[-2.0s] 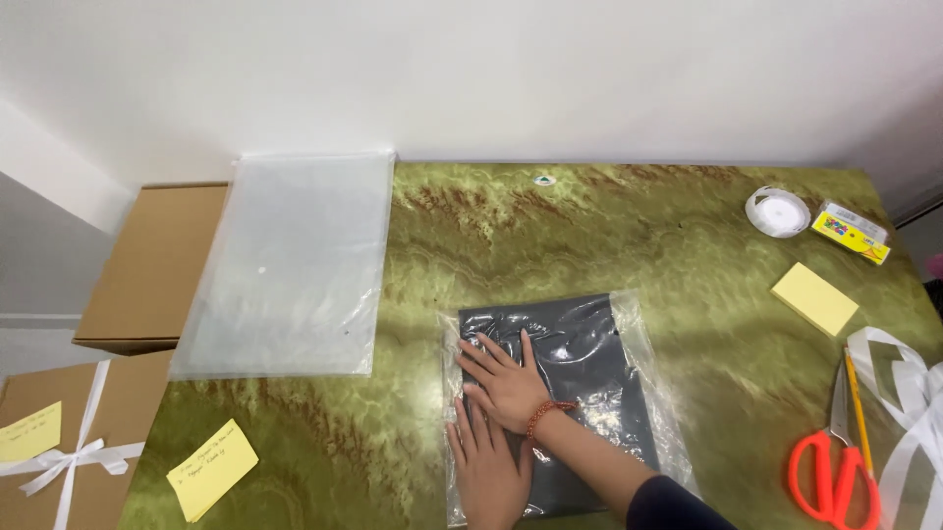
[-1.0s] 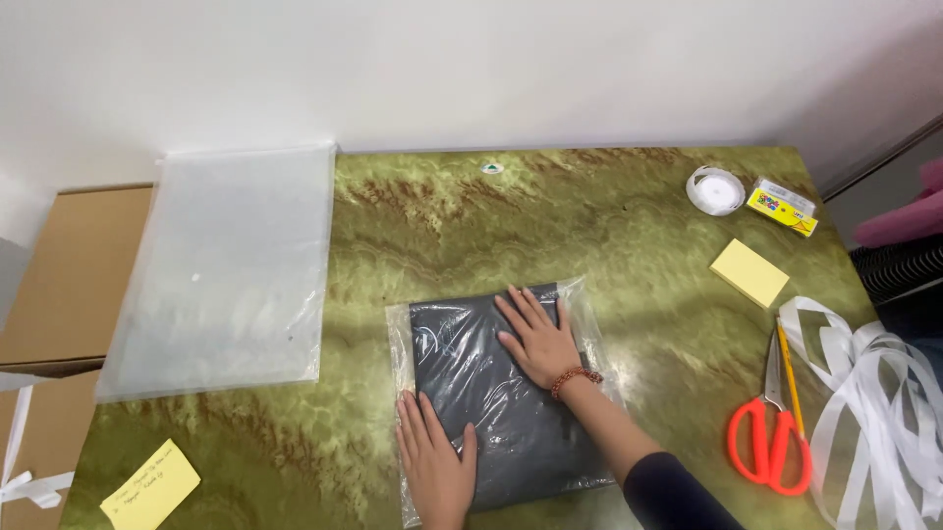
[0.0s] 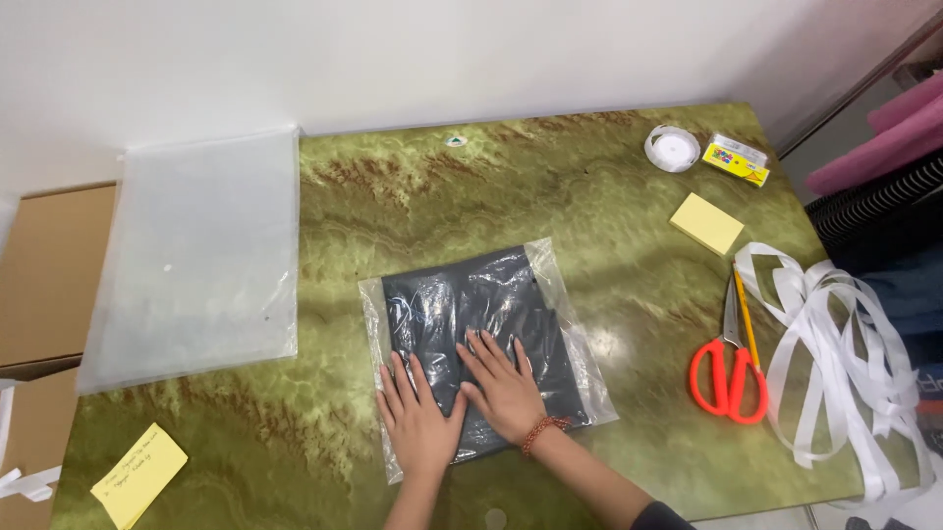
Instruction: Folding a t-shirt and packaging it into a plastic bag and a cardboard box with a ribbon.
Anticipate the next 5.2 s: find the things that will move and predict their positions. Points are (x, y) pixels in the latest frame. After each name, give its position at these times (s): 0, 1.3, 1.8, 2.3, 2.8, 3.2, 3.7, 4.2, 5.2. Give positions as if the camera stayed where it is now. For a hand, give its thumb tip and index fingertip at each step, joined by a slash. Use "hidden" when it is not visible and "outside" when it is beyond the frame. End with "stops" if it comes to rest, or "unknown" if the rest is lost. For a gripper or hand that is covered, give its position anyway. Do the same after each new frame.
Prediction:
dark folded t-shirt in clear plastic bag: (483, 353) (482, 352) (475, 327) (449, 279) (442, 261) (432, 252) stops
left hand: (463, 391)/(409, 356) (396, 408)/(395, 433) (381, 369)/(381, 390) (354, 308)/(351, 323) (336, 348)/(320, 340) (371, 477)/(345, 445) outside/(344, 502) outside outside/(82, 495)
right hand: (461, 385)/(457, 345) (582, 363)/(590, 365) (569, 341)/(575, 346) (527, 281)/(538, 285) (519, 271)/(529, 263) (496, 339)/(522, 308) (419, 467)/(407, 433) outside/(243, 506) (158, 451)/(166, 422)

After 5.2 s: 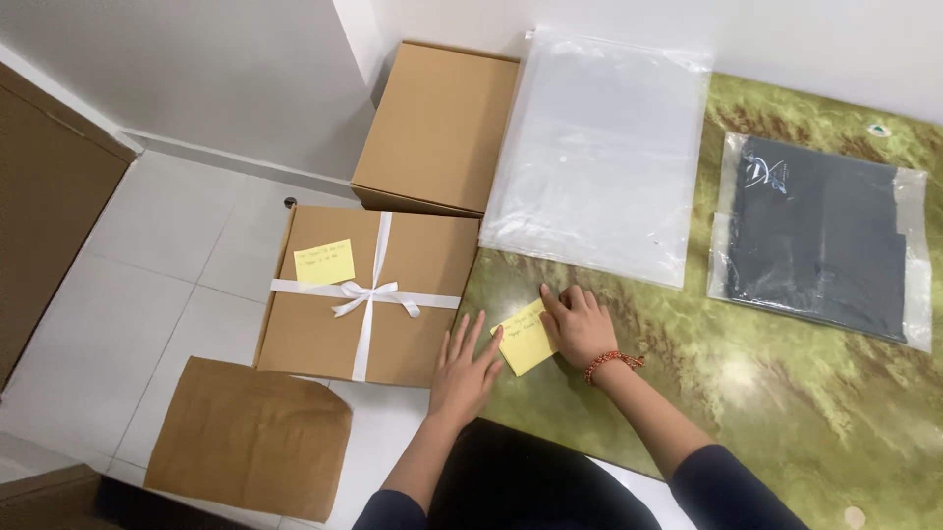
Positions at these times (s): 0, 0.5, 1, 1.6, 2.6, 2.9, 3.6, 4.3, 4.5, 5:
plain brown cardboard mailer box: (439, 130) (439, 130) (447, 125) (437, 100) (426, 94) (414, 84) (396, 77) (627, 185) (737, 237) (851, 301)
left hand: (502, 362)/(502, 328) (426, 241)/(417, 229) (372, 166)/(350, 187) (363, 131)/(361, 170) (378, 132)/(360, 164) (373, 129)/(347, 158) (305, 124)/(313, 165) (485, 168)/(492, 180) (625, 237)/(606, 236) (770, 360)/(704, 336)
right hand: (542, 317)/(543, 293) (483, 256)/(483, 228) (460, 204)/(467, 187) (466, 202)/(477, 175) (486, 224)/(485, 180) (484, 223)/(489, 177) (466, 189)/(489, 166) (762, 233)/(731, 246) (859, 309)/(813, 314) (929, 382)/(875, 399)

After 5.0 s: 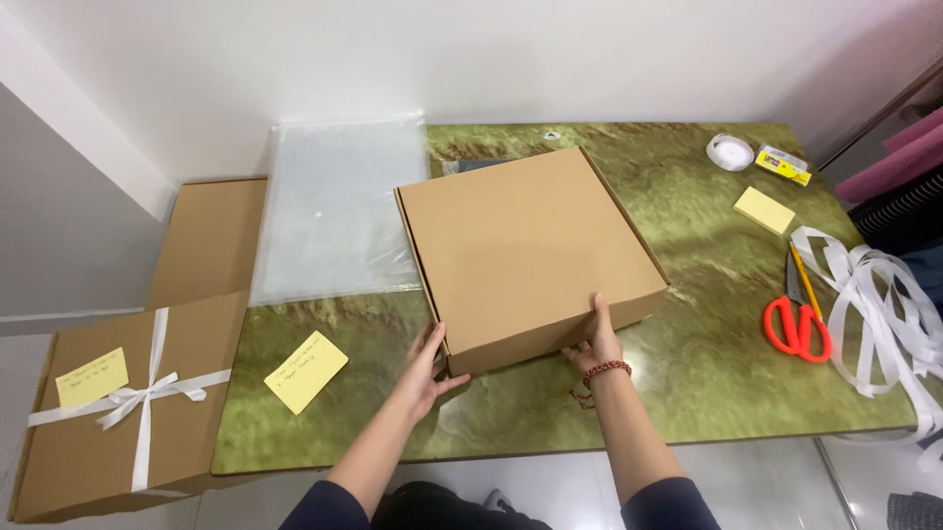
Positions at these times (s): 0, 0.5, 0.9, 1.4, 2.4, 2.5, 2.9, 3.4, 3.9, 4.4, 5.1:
dark folded t-shirt in clear plastic bag: (471, 166) (471, 166) (471, 166) (505, 149) (556, 123) (540, 141) (515, 173) (493, 169) (428, 195) (394, 208) (338, 228)
plain brown cardboard mailer box: (528, 253) (533, 262) (555, 250) (537, 226) (626, 165) (625, 161) (620, 155) (621, 163) (617, 174) stops
left hand: (446, 313)/(432, 318) (434, 313)/(432, 313) (435, 284)/(428, 288) (440, 309)/(422, 286) (491, 235)/(479, 238) (479, 241)/(457, 244) (475, 263)/(464, 265) (427, 241)/(424, 238) (347, 291)/(331, 319) (412, 281)/(365, 301) (326, 296)/(326, 302)
right hand: (596, 293)/(601, 326) (663, 300)/(634, 309) (685, 231)/(664, 233) (575, 128)/(567, 149) (676, 22)/(655, 21) (635, 56)/(626, 42) (578, 119)/(575, 93) (526, 259)/(520, 211) (488, 267)/(483, 228) (460, 279)/(459, 252) (442, 248)/(448, 232)

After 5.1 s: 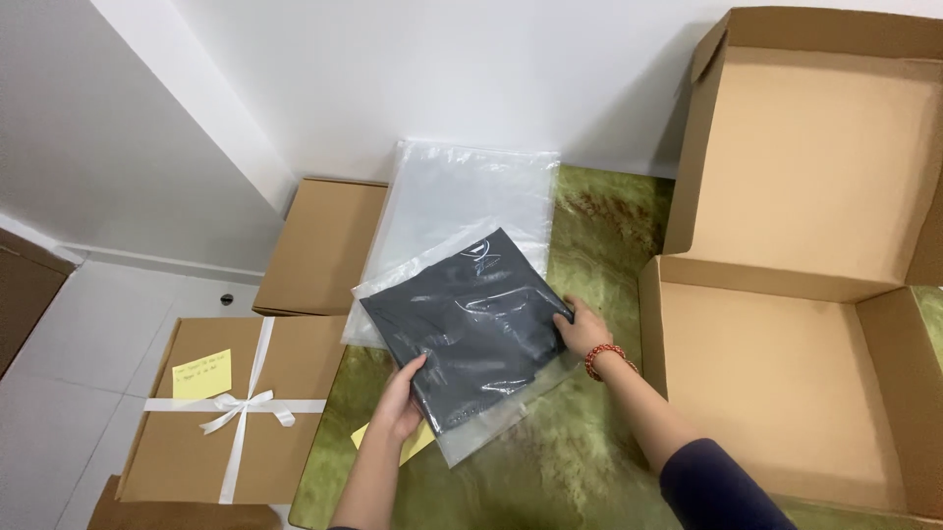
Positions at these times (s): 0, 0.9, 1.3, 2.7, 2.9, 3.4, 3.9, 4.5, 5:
dark folded t-shirt in clear plastic bag: (469, 336) (490, 390) (619, 410) (784, 395) (788, 395) (786, 394) (770, 388) (775, 391) (784, 396)
left hand: (427, 356)/(424, 356) (435, 352)/(466, 363) (530, 377)/(565, 380) (707, 370)/(694, 338) (709, 353)/(688, 327) (729, 302)/(701, 286) (690, 298)/(677, 285) (695, 314)/(675, 323) (706, 350)/(701, 311)
right hand: (554, 317)/(563, 297) (581, 340)/(559, 362) (704, 402)/(688, 389) (860, 413)/(895, 359) (865, 419)/(878, 360) (797, 400)/(804, 353) (793, 382)/(804, 344) (805, 362)/(808, 335) (803, 360)/(803, 333)

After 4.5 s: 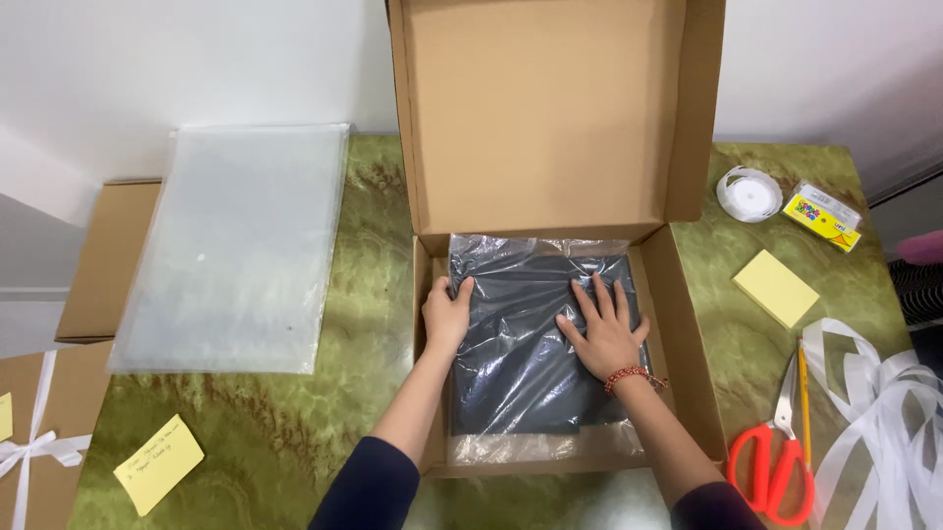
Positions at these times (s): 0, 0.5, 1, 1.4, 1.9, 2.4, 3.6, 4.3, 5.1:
dark folded t-shirt in clear plastic bag: (542, 346) (539, 353) (541, 355) (538, 363) (529, 375) (529, 375) (529, 375) hidden hidden
plain brown cardboard mailer box: (548, 233) (548, 233) (548, 233) (548, 233) (548, 233) (543, 264) (580, 462) (507, 338) (504, 326)
left hand: (471, 279)/(461, 290) (467, 317)/(451, 280) (523, 318)/(483, 273) (514, 329)/(448, 271) (475, 397)/(467, 361) (393, 416)/(391, 377) outside/(299, 449) (324, 407)/(350, 378) (336, 402)/(377, 396)
right hand: (560, 315)/(572, 285) (561, 312)/(569, 283) (553, 290)/(560, 264) (569, 316)/(587, 288) (669, 215)/(697, 197) (682, 207)/(684, 222) (837, 437)/(908, 396) (640, 424)/(643, 423) (700, 421)/(664, 373)

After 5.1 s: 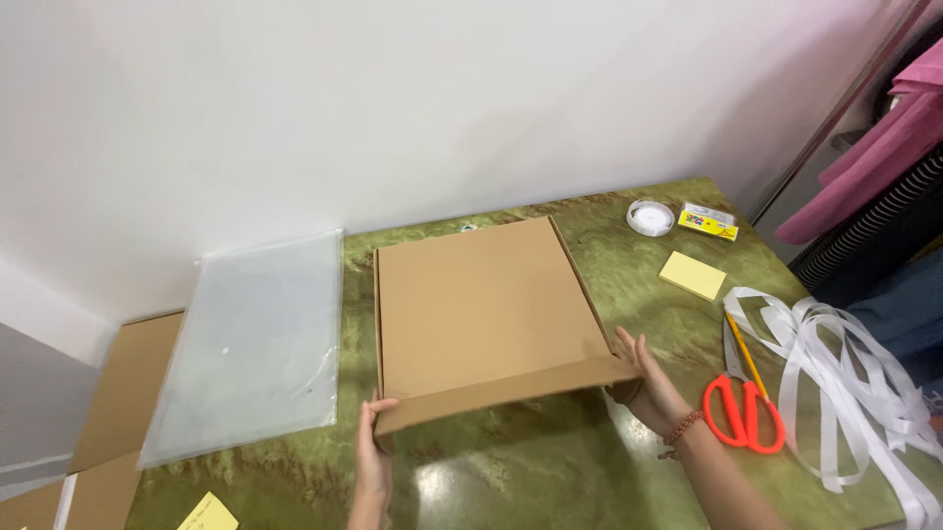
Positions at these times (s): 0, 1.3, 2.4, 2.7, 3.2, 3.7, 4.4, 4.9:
plain brown cardboard mailer box: (489, 321) (493, 313) (475, 304) (461, 308) (477, 327) (481, 385) (472, 381) (472, 381)
left hand: (365, 409)/(398, 402) (274, 388)/(315, 365) (307, 333)/(296, 298) (278, 337)/(293, 300) (296, 387)/(282, 340) (370, 498)/(374, 490) (622, 442)/(612, 401) (827, 488)/(843, 469)
right hand: (642, 336)/(617, 328) (673, 269)/(638, 250) (591, 245)/(586, 203) (598, 268)/(582, 220) (634, 289)/(626, 248) (625, 404)/(621, 405) (628, 442)/(627, 422) (843, 429)/(829, 420)

